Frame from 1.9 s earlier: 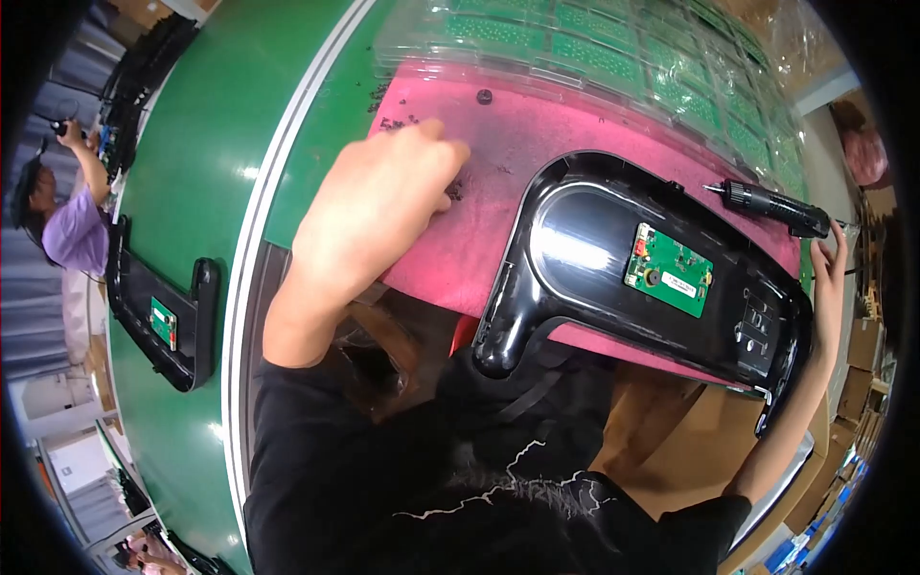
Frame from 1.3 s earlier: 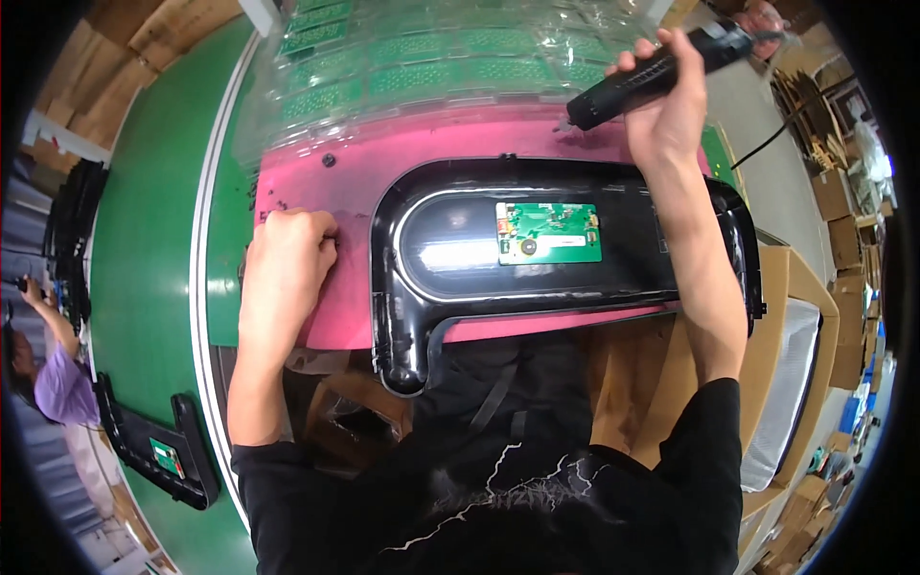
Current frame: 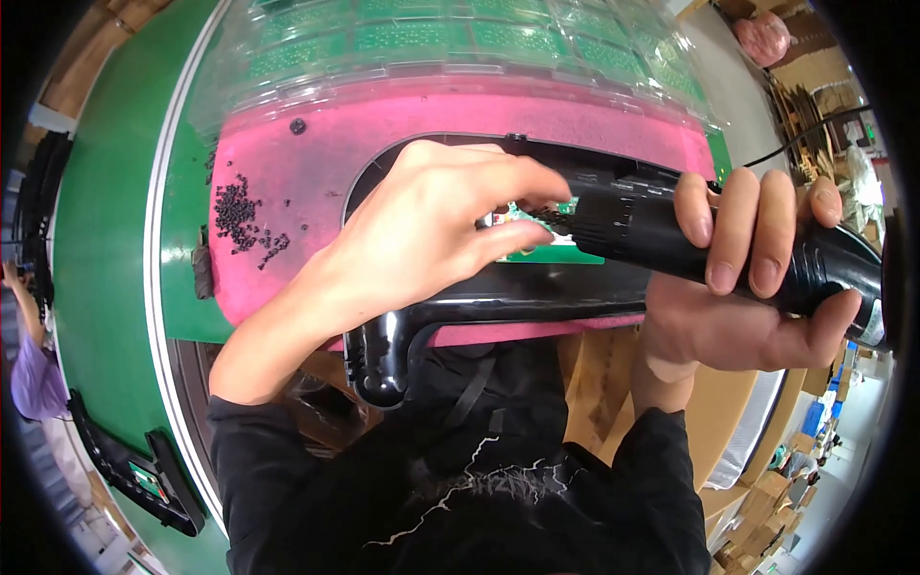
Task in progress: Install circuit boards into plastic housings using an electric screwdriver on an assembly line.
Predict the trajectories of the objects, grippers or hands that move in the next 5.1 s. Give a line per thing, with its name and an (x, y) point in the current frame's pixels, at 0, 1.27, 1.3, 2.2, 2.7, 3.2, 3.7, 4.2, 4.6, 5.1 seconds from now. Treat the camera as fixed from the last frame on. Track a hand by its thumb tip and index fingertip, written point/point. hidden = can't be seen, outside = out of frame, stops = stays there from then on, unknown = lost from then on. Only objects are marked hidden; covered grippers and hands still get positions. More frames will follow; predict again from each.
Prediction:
black electric screwdriver: (719, 241) (730, 190) (731, 190) (723, 301) (704, 224) (665, 169) (716, 259) (703, 284) (668, 273) (655, 254)
left hand: (520, 214)/(547, 190) (520, 243)/(528, 223) (519, 242)/(528, 223) (538, 252)/(544, 224) (504, 185)/(483, 192) (481, 204)/(466, 190) (528, 229)/(532, 211) (511, 229)/(522, 213) (511, 202)/(525, 184) (504, 223)/(521, 189)
right hand: (853, 329)/(835, 202) (741, 174)/(708, 146) (738, 172)/(704, 145) (821, 451)/(842, 323) (792, 243)/(704, 157) (661, 156)/(602, 121) (864, 335)/(822, 228) (814, 382)/(775, 259) (729, 322)/(650, 213) (633, 321)/(576, 173)

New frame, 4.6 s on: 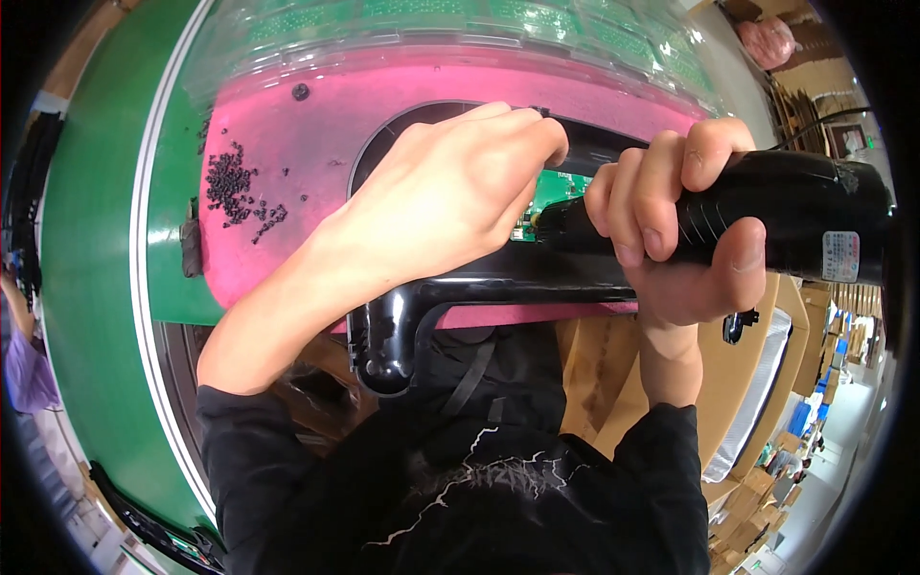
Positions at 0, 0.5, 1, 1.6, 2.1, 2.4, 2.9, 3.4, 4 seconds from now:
black electric screwdriver: (707, 218) (702, 187) (708, 215) (760, 279) (762, 229) (764, 229) (765, 210) (741, 158) (696, 105)
glossy black plastic housing: (553, 230) (553, 230) (553, 230) (553, 230) (553, 230) (553, 230) (553, 230) (562, 212) (561, 209)
green circuit board: (558, 201) (558, 201) (558, 201) (558, 201) (558, 201) (558, 201) (558, 201) (553, 200) (505, 212)
left hand: (534, 167)/(549, 149) (525, 190)/(544, 155) (519, 201)/(543, 170) (568, 249)/(619, 179) (513, 241)/(561, 177) (508, 242)/(557, 181) (533, 156)/(544, 111) (491, 132)/(486, 96) (448, 148)/(444, 125)
right hand: (781, 245)/(687, 160) (702, 234)/(617, 116) (784, 272)/(679, 155) (852, 369)/(846, 266) (803, 241)/(756, 182) (793, 248)/(747, 175) (790, 246)/(756, 184) (769, 187)/(724, 150) (677, 547)/(727, 552)

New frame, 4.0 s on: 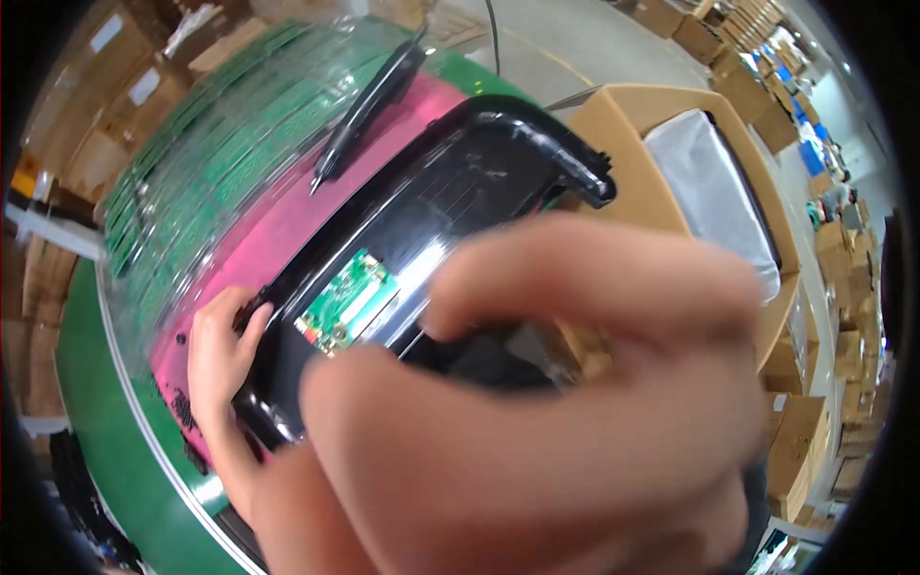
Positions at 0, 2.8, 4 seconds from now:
white foam sheet: (712, 194) (720, 231) (625, 493)
left hand: (264, 309)/(254, 297) (211, 363)/(189, 350) (401, 272)/(411, 216)
right hand: (321, 513)/(269, 507) (791, 229)/(779, 217) (601, 530)/(612, 530)

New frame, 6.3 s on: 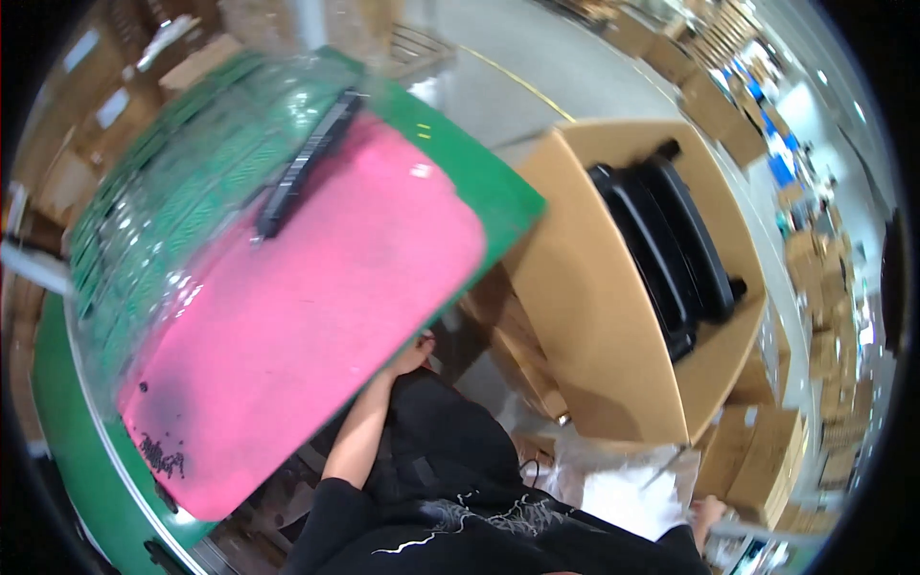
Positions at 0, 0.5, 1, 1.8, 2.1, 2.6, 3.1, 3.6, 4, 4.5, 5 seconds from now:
glossy black plastic housing: (644, 262) (682, 234) (686, 230) (306, 352) (252, 357) (255, 349) (262, 352) stops
green circuit board: hidden hidden hidden hidden hidden hidden (154, 337) (180, 361) (224, 395) (247, 366) (248, 356)
left hand: (431, 342)/(429, 334) (426, 326)/(423, 320) (438, 328)/(442, 320) (230, 438)/(237, 433) (195, 361)/(184, 348) (207, 350)/(194, 346) (155, 373)/(107, 335) (187, 398)/(132, 361) (233, 439)/(178, 379) (248, 417)/(210, 364) (249, 411)/(213, 363)
right hand: (704, 496)/(696, 507) (653, 243)/(642, 245) (728, 244)/(732, 247) (430, 368)/(419, 347) (189, 314)/(160, 286) (108, 327)/(99, 297) (139, 321)/(133, 319) (186, 312)/(166, 305) (243, 331)/(230, 331) (298, 351)/(262, 306) (296, 342)/(263, 308)

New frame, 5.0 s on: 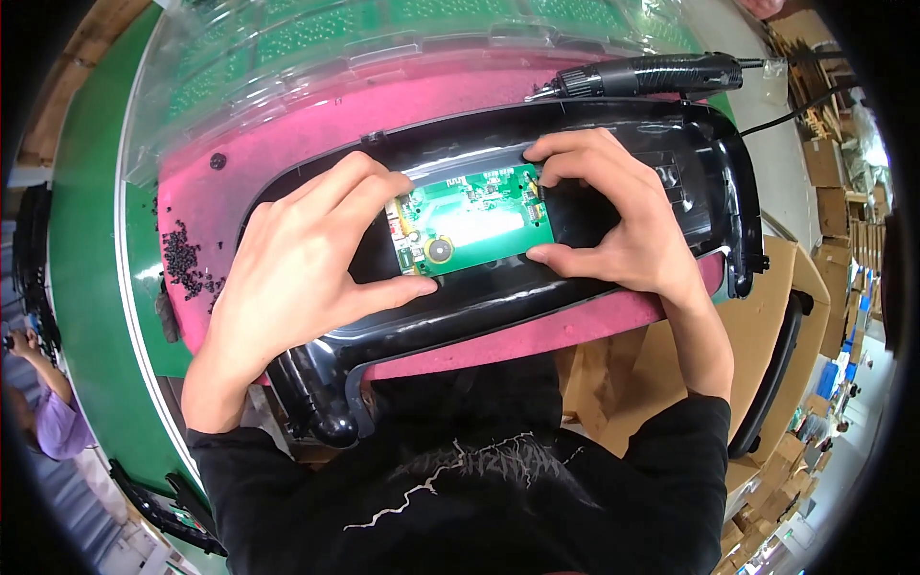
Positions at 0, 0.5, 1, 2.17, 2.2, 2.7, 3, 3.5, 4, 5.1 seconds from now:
black electric screwdriver: (647, 76) (647, 76) (647, 76) (659, 26) (654, 14) (647, 75) (659, 115) (628, 146) (668, 124) (657, 143)
green circuit board: (471, 220) (471, 221) (476, 218) (473, 195) stops
bunch of small black screws: hidden hidden hidden hidden hidden (432, 142) (454, 156) (435, 155) (512, 148) (477, 166)
left hand: (406, 286)/(398, 191) (409, 289)/(401, 191) (412, 278)/(406, 188) (184, 229)/(183, 209) (182, 226)/(183, 210) (411, 136)/(424, 109) (406, 157)/(416, 140) (431, 178)/(433, 157) (413, 167)/(432, 154) (435, 212)/(428, 192)
right hand: (546, 247)/(555, 183) (546, 242)/(551, 182) (554, 244)/(554, 184) outside outside (803, 38)/outside (849, 120)/(776, 50) (849, 220)/(790, 107) (829, 165)/(718, 46) (856, 186)/(747, 67)

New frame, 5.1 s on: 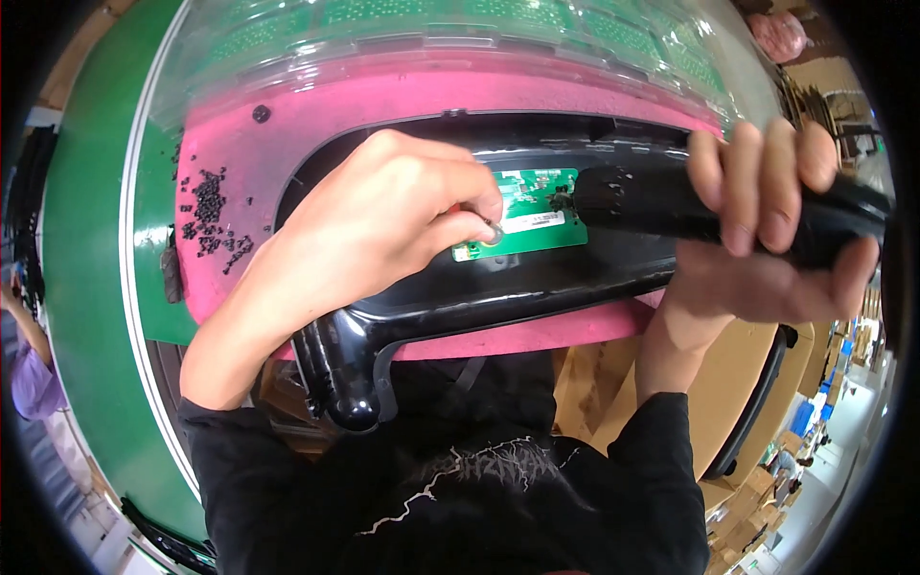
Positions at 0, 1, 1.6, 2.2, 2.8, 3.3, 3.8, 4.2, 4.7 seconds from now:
black electric screwdriver: (726, 206) (667, 221) (577, 122) (751, 177) (732, 163) (714, 195) (691, 231) (651, 251) (601, 241)
bunch of small black screws: (562, 200) (472, 202) hidden hidden hidden hidden hidden hidden hidden
left hand: (491, 234)/(485, 213) (443, 95)/(463, 75) (444, 123)/(445, 100) (481, 174)/(466, 154) (473, 200)/(458, 186) (502, 231)/(483, 199) (491, 207)/(483, 201) (474, 181)/(487, 164) (463, 192)/(495, 173)
right hand: (873, 272)/(819, 169) (816, 306)/(745, 170) (534, 114)/(528, 4) (803, 145)/(786, 90) (733, 168)/(714, 108) (851, 201)/(831, 162) (844, 269)/(831, 196) (743, 285)/(725, 161) (730, 419)/(527, 152)

